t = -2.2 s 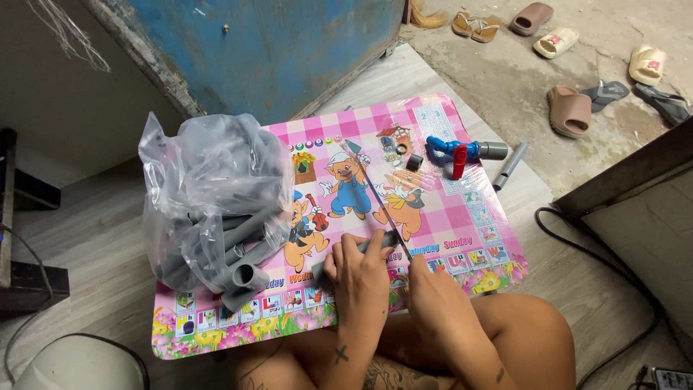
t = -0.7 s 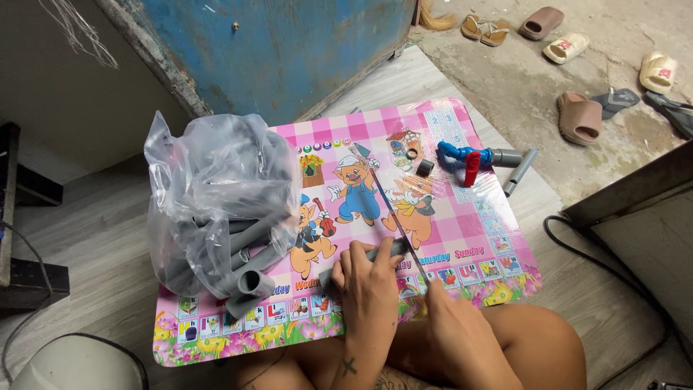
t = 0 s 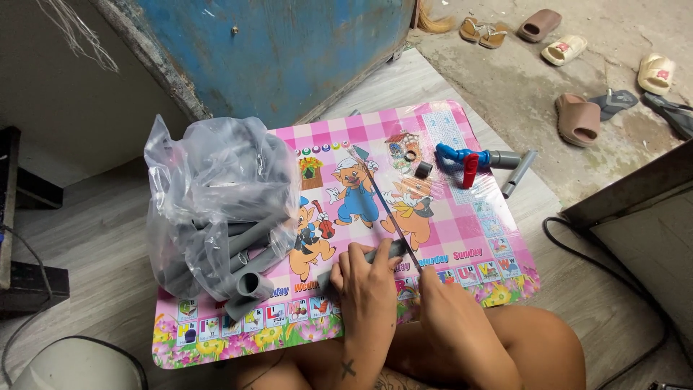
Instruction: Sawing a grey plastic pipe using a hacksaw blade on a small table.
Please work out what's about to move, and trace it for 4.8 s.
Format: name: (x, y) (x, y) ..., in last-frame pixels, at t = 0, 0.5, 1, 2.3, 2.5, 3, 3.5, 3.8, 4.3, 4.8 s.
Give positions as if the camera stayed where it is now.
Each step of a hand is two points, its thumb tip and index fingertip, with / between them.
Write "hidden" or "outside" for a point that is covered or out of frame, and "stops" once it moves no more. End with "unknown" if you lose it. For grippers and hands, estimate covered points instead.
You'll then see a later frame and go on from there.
hacksaw blade: (389, 212) (392, 226) (454, 251) (435, 239) (447, 234) (427, 248) (403, 242) (402, 239) stops
left hand: (392, 257)/(390, 244) (391, 256)/(387, 239) (393, 262)/(389, 242) (397, 266)/(397, 248) (392, 270)/(395, 247) (397, 273)/(394, 257) (393, 267)/(391, 252) stops
right hand: (431, 302)/(432, 301) (421, 305)/(435, 301) (476, 328)/(477, 322) (446, 316)/(440, 314) (460, 311)/(452, 317) (441, 326)/(446, 321) (424, 319)/(434, 324) (422, 316)/(430, 325) (425, 331)/(428, 327) (426, 339)/(424, 325)

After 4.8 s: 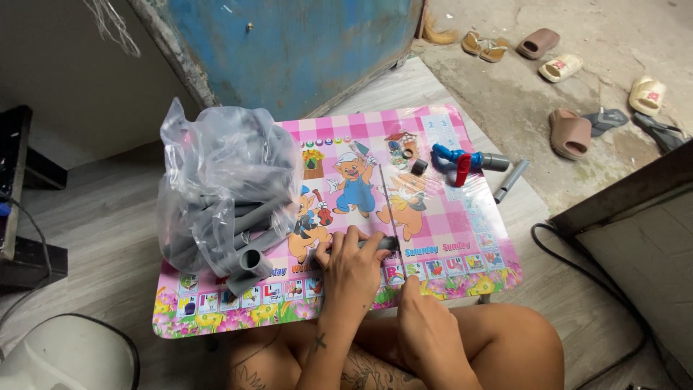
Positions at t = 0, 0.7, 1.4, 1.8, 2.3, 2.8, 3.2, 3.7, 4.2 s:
hacksaw blade: (393, 224) (397, 228) (401, 261) (404, 265) (397, 228) (394, 221) (402, 259) (407, 273) (408, 268)
right hand: (412, 322)/(410, 309) (417, 320)/(408, 317) (425, 354)/(413, 343) (434, 357)/(422, 350) (416, 315)/(407, 314) (413, 304)/(405, 303) (423, 357)/(421, 355) (432, 372)/(434, 366) (431, 380)/(437, 353)

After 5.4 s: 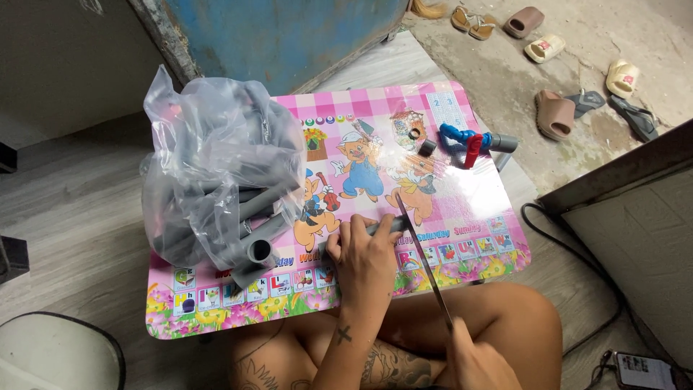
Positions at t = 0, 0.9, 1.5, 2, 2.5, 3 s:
hacksaw blade: (424, 261) (406, 217) (405, 214) (414, 239) (421, 257) (422, 262)
right hand: (445, 365)/(453, 333) (434, 297)/(437, 301) (430, 293)/(429, 291) (456, 332)/(454, 323) (445, 349)/(455, 321) (455, 354)/(457, 342)

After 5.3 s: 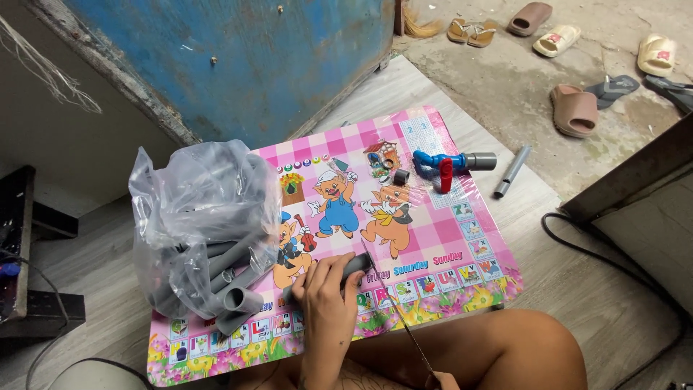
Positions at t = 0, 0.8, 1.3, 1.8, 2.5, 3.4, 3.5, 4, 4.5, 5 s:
hacksaw blade: hidden hidden hidden (401, 264) (383, 245) (408, 288) (402, 279) (413, 298) (392, 254) (380, 243)
grey plastic pipe: (329, 277) (327, 288) (333, 289) (343, 285) (339, 286) (341, 286) (341, 284) (342, 287) (347, 290) (341, 288)
left hand: (360, 274)/(355, 258) (343, 283)/(345, 290) (361, 290)/(357, 268) (373, 283)/(366, 261) (368, 282)/(365, 264) (363, 280)/(367, 265) (362, 280)/(367, 265) (364, 281)/(368, 265) (365, 289)/(374, 274) (364, 281)/(368, 268)

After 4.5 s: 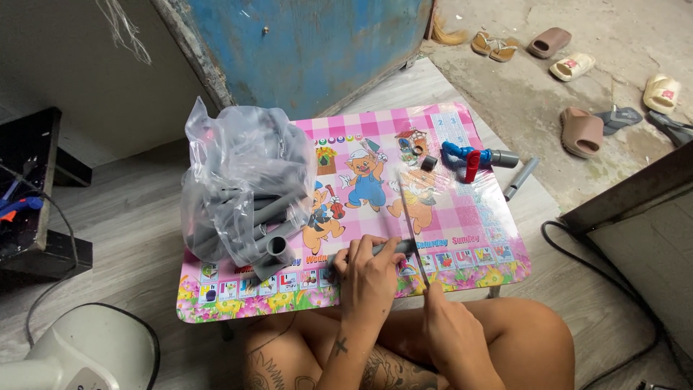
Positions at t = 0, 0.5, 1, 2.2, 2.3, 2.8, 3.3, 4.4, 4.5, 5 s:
hacksaw blade: (413, 233) (404, 221) (404, 224) (419, 264) (425, 276) (427, 280) (415, 259) (417, 266) (425, 280) (422, 280)
right hand: (434, 317)/(437, 312) (427, 302)/(428, 304) (431, 303)/(430, 307) (451, 349)/(448, 342) (452, 353)/(463, 364) (449, 360)/(461, 366) (453, 355)/(443, 326) (449, 354)/(448, 346) (447, 357)/(459, 368) (447, 363)/(454, 366)

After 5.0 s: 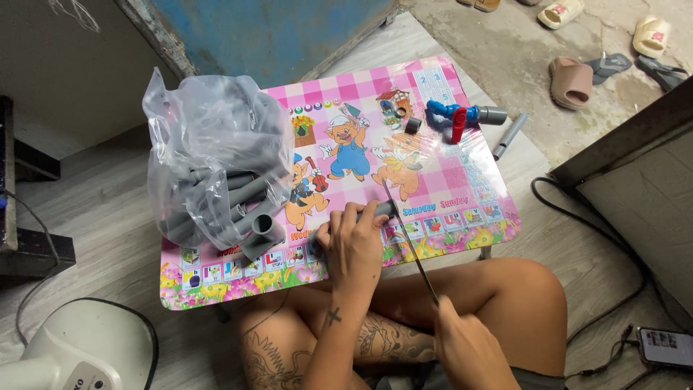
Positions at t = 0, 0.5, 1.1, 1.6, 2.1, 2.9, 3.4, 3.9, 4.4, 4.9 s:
hacksaw blade: (412, 244) (394, 209) (401, 229) (418, 261) (417, 262) (395, 206) (404, 221) (414, 242) (412, 240) (408, 231)
right hand: (440, 323)/(447, 324) (430, 287)/(426, 289) (428, 305)/(430, 308) (439, 335)/(455, 339) (439, 336)/(456, 342) (428, 287)/(427, 289) (447, 309)/(439, 298) (444, 327)/(448, 323) (443, 318)/(447, 317) (444, 310)/(441, 303)

